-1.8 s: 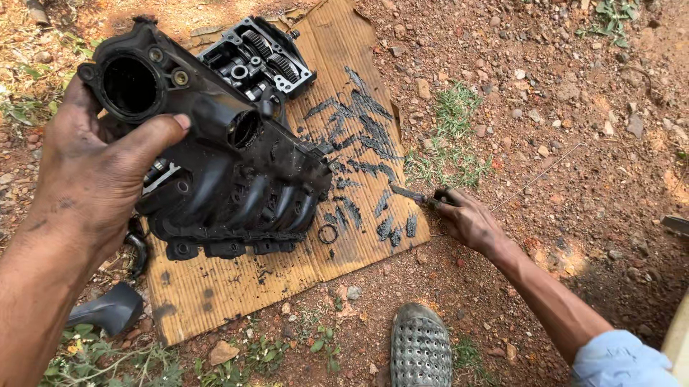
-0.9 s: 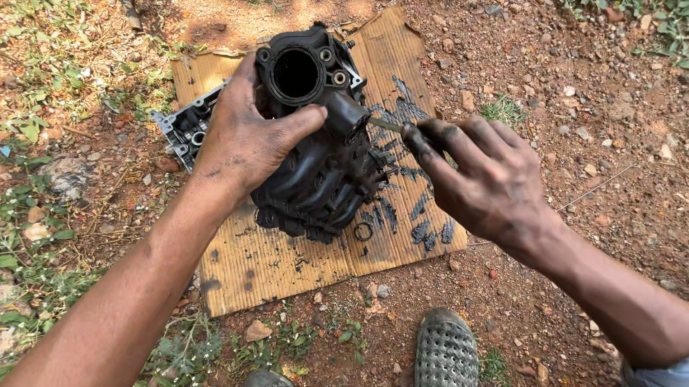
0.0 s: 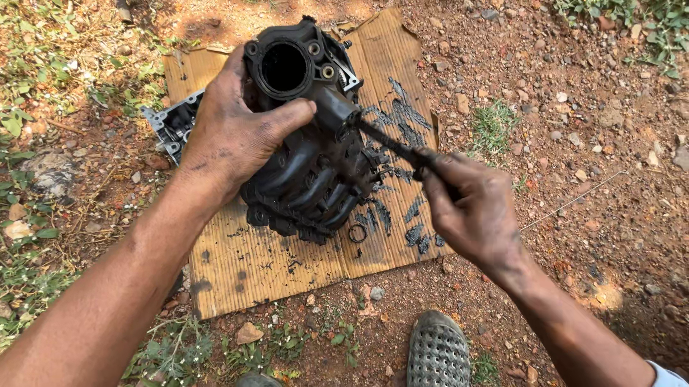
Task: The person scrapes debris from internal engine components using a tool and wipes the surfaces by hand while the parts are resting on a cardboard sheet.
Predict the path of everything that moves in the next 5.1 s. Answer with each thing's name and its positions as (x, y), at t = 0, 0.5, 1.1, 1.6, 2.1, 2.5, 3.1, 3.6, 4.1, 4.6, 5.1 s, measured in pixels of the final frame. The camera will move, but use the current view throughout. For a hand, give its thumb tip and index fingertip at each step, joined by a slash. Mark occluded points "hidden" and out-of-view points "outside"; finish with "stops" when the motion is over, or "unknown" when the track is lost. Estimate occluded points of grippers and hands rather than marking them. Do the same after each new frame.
black plastic intake manifold: (307, 148) (309, 149) (306, 150) (310, 150) (311, 152) (296, 147) (258, 201) (275, 239) (284, 244) (293, 239) (303, 240)
black-handled scraping knife: (411, 157) (404, 162) (417, 161) (419, 158) (423, 163) (397, 189) (322, 203) (329, 232) (330, 225) (355, 232) (364, 220)
left hand: (311, 113)/(288, 55) (313, 117)/(285, 55) (308, 116)/(282, 58) (312, 120)/(284, 57) (313, 122)/(289, 58) (283, 104)/(259, 69) (184, 186)/(165, 177) (204, 275)/(202, 274) (213, 292)/(223, 285) (220, 285)/(236, 279) (245, 285)/(232, 311)
right hand: (433, 180)/(420, 170) (424, 178)/(408, 164) (436, 186)/(421, 169) (441, 182)/(431, 172) (439, 183)/(430, 168) (410, 201)/(399, 194) (336, 214)/(330, 207) (338, 237)/(332, 229) (323, 255)/(319, 248) (361, 241)/(355, 237) (369, 233)/(366, 229)

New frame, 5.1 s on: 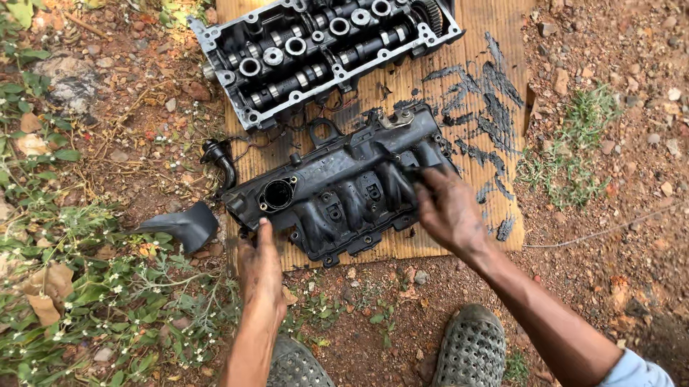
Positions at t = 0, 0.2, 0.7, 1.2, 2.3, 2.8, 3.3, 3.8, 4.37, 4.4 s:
black-handled scraping knife: (415, 175) (390, 184) (356, 190) (356, 170) (316, 200) (316, 199) (315, 216) (314, 207) (369, 211) (379, 216)
left hand: (267, 220)/(243, 240) (296, 230)/(245, 247) (297, 230)/(274, 234) (299, 231)/(290, 229) (318, 238)/(286, 222) (320, 236)/(293, 220) (324, 251)/(303, 222) (325, 255)/(289, 221) stops
right hand: (419, 192)/(413, 185) (407, 201)/(397, 190) (382, 190)/(371, 187) (376, 170)/(370, 172) (335, 202)/(325, 195) (330, 208)/(329, 204) (335, 225)/(334, 222) (328, 206)/(336, 210) (389, 211)/(385, 219) (392, 212)/(390, 218)

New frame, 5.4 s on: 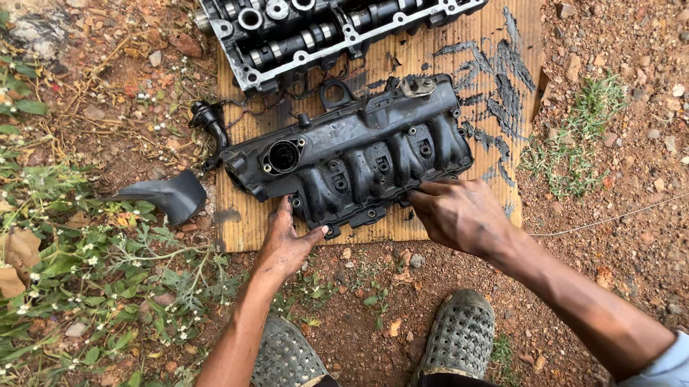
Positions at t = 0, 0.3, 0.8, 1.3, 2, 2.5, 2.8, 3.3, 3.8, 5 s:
black-handled scraping knife: (406, 195) (421, 151) (420, 158) (399, 169) (403, 171) (428, 179) (428, 185) (419, 169) (420, 172) (442, 178)
left hand: (327, 231)/(294, 189) (345, 216)/(296, 191) (365, 217)/(327, 130) stops
right hand: (421, 197)/(431, 207) (442, 159)/(431, 158) (436, 182)/(410, 168) (420, 188)/(400, 168) (427, 187)/(403, 162) (451, 177)/(417, 174) (455, 192)/(427, 189) (448, 169)/(419, 169) (445, 174)/(423, 171) (469, 182)/(441, 176)

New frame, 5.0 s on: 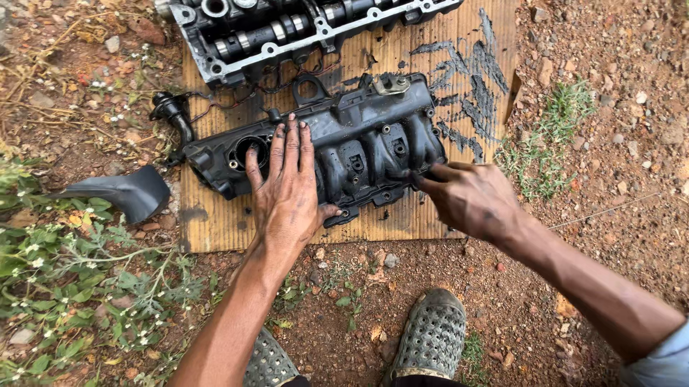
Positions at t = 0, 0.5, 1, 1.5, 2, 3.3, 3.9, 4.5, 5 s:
black-handled scraping knife: (416, 177) (403, 174) (413, 165) (414, 174) (399, 163) (390, 181) (393, 183) (389, 178) (389, 185)
right hand: (442, 182)/(414, 175) (423, 174)/(406, 179) (437, 170)/(413, 176) (434, 168)/(412, 173) (426, 174)/(399, 169) (409, 199)/(403, 185) (423, 197)/(402, 184) (423, 184)/(404, 183) (413, 188)/(404, 184)

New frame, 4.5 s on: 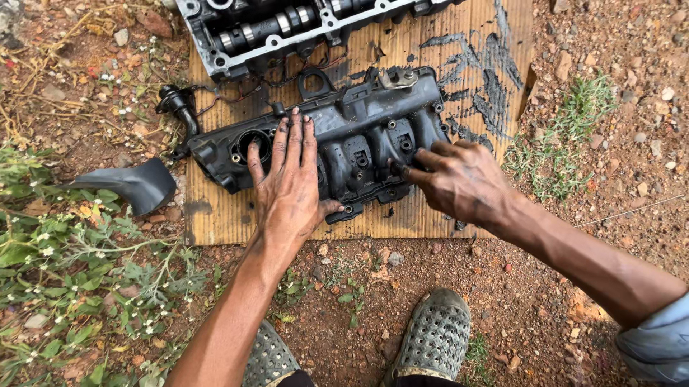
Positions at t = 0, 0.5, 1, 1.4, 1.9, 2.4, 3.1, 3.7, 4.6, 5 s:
black-handled scraping knife: (397, 167) (397, 174) (397, 167) (394, 140) (381, 163) (391, 153) (378, 169) (388, 153) (381, 120) (374, 91)
right hand: (432, 174)/(412, 173) (421, 178)/(413, 174) (422, 174)/(418, 175) (425, 159)/(409, 153) (402, 176)/(383, 161) (404, 178)/(386, 165) (403, 190)/(381, 174) (400, 180)/(385, 164) (404, 135)/(386, 123) (394, 99)/(409, 88)

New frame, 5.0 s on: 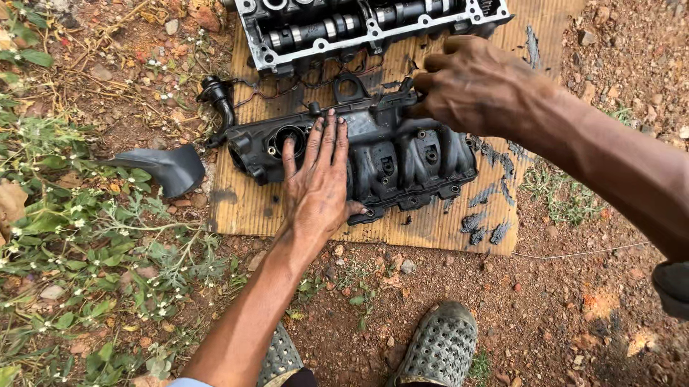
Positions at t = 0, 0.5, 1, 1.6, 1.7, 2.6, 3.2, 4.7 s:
black plastic intake manifold: (355, 153) (357, 146) (355, 147) (358, 139) (357, 139) (350, 141) stops
black-handled scraping knife: (409, 108) (461, 152) (447, 157) (444, 155) (458, 142) (451, 152) (461, 147) (480, 174)
left hand: (368, 220)/(334, 124) (367, 211)/(339, 122) (367, 214)/(338, 119) (367, 212)/(339, 117) (367, 215)/(337, 119) (371, 176)/(388, 120) (374, 173)/(390, 117) (384, 179)/(391, 116)
right hand: (429, 116)/(442, 108) (476, 154)/(455, 160) (465, 169)/(449, 160) (459, 165)/(446, 150) (457, 164)/(447, 157) (459, 170)/(448, 159) (465, 173)/(451, 140) (500, 189)/(474, 176)

